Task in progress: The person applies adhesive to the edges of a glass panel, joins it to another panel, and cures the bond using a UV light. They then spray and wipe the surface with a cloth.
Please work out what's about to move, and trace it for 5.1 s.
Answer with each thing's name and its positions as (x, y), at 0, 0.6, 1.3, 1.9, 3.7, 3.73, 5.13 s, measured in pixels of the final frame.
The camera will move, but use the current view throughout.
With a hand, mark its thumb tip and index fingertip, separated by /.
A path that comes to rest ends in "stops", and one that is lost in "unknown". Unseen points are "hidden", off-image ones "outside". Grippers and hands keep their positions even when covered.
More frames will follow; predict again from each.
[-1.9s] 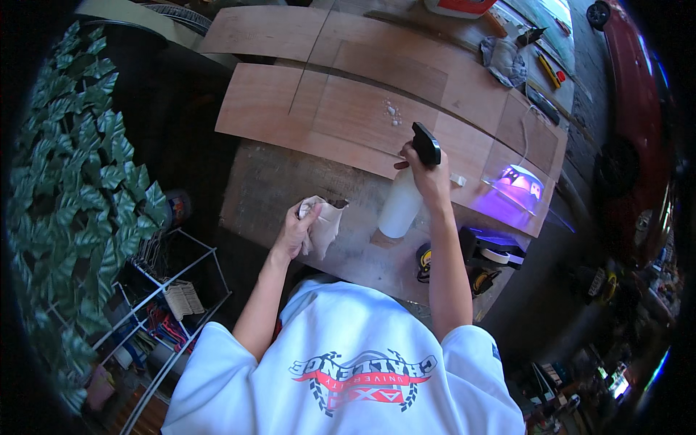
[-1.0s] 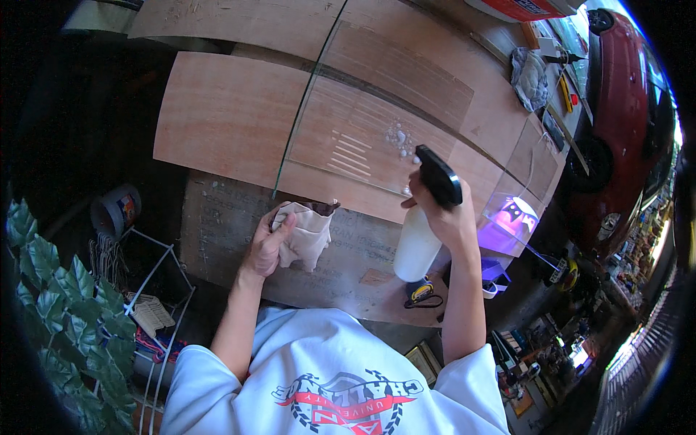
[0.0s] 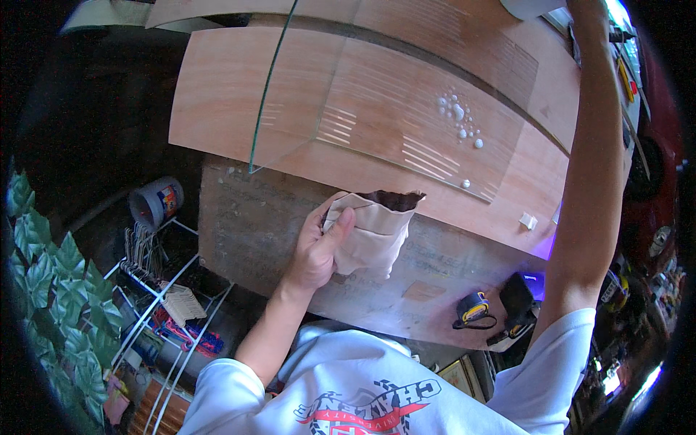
round beige cloth with brown edge: (372, 232) (469, 190) (478, 59) (411, 106) (452, 174) (444, 172) (429, 34)
left hand: (346, 211)/(363, 201) (328, 200)/(288, 168) (323, 127)/(305, 93) (312, 171)/(303, 98) (292, 169)/(295, 101) (291, 169)/(295, 100) (298, 167)/(295, 95)

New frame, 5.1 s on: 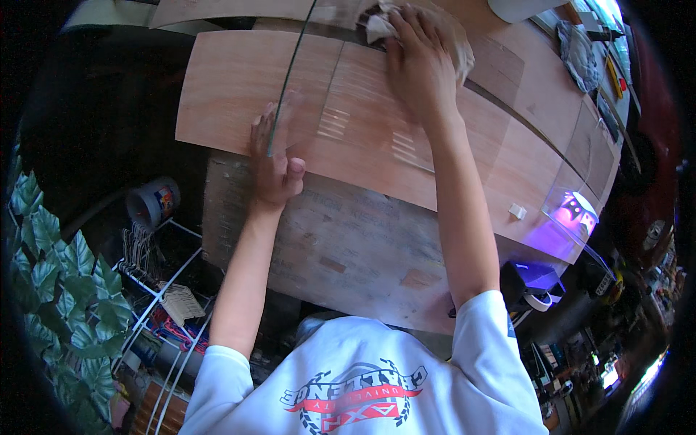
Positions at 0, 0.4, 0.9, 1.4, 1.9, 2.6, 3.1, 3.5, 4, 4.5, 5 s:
round beige cloth with brown edge: (422, 38) (395, 90) (382, 103) (381, 105) (371, 132) (445, 164) (478, 71) (462, 131) (415, 135) (436, 192) (420, 192)
left hand: (303, 161)/(298, 95) (308, 157)/(300, 96) (296, 161)/(296, 94) (293, 160)/(295, 94) (303, 157)/(307, 98) (303, 153)/(306, 97) (321, 147)/(308, 96) (260, 147)/(275, 80) (357, 26)/outside (404, 212)/(402, 165) (414, 179)/(396, 124)
right hand: (395, 39)/(401, 13) (372, 95)/(364, 62) (362, 116)/(347, 80) (359, 105)/(348, 74) (352, 158)/(342, 125) (417, 182)/(418, 150) (456, 68)/(459, 39) (433, 146)/(431, 114) (398, 154)/(386, 119) (407, 223)/(405, 189) (420, 226)/(421, 192)

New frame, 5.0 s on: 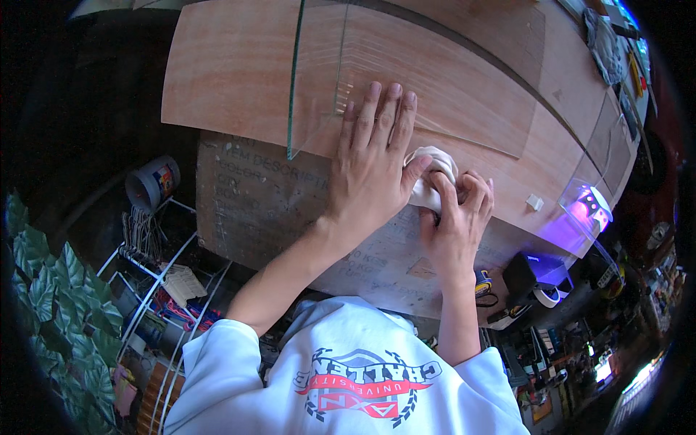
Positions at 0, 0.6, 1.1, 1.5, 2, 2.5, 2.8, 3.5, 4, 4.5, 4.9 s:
round beige cloth with brown edge: (433, 174) (403, 113) (396, 91) (393, 82) (486, 175) stops
blue and grey cloth: (605, 47) (605, 47) (605, 47) (605, 47) (605, 47) (602, 41) (617, 45) (438, 180) (401, 256) (421, 247) (490, 180)
left hand: (429, 162)/(410, 99) (400, 174)/(381, 128) (400, 173)/(382, 135) (397, 172)/(382, 133) (414, 151)/(394, 94) (420, 174)/(405, 115) (424, 178)/(413, 119) (398, 185)/(382, 133) (412, 255)/(398, 182) (425, 229)/(412, 202) (604, 92)/(565, 3)
right hand: (432, 211)/(435, 175) (411, 140)/(402, 103) (406, 134)/(399, 96) (401, 126)/(402, 92) (535, 111)/(559, 101) (593, 56)/(602, 55) (624, 68)/(629, 67) (508, 165)/(488, 146) (426, 249)/(413, 224) (433, 238)/(438, 215) (474, 195)/(493, 171)

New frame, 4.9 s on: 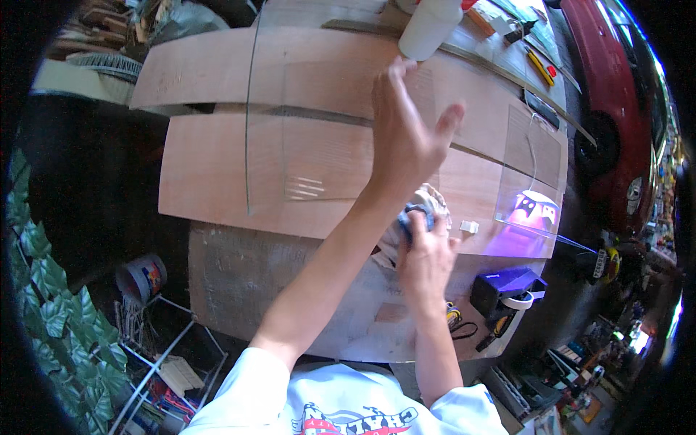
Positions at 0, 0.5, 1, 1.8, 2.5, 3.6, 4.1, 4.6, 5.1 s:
white spray bottle with black trigger: (431, 26) (426, 124) (409, 238) (335, 272) (171, 216) (205, 156) stops
blue and grey cloth: (414, 221) (403, 228) (440, 217) (410, 224) (339, 182) (339, 191) stops
left hand: (463, 108)/(412, 61) (475, 7)/outside (423, 250)/(415, 206) (332, 221)/(331, 222) (146, 198)/(123, 165) (336, 233)/(318, 199) stops
right hand: (408, 238)/(416, 214) (394, 251)/(398, 217) (420, 234)/(428, 208) (405, 223)/(407, 197) (355, 204)/(342, 179) (347, 211)/(338, 185) (348, 202)/(337, 183) stops

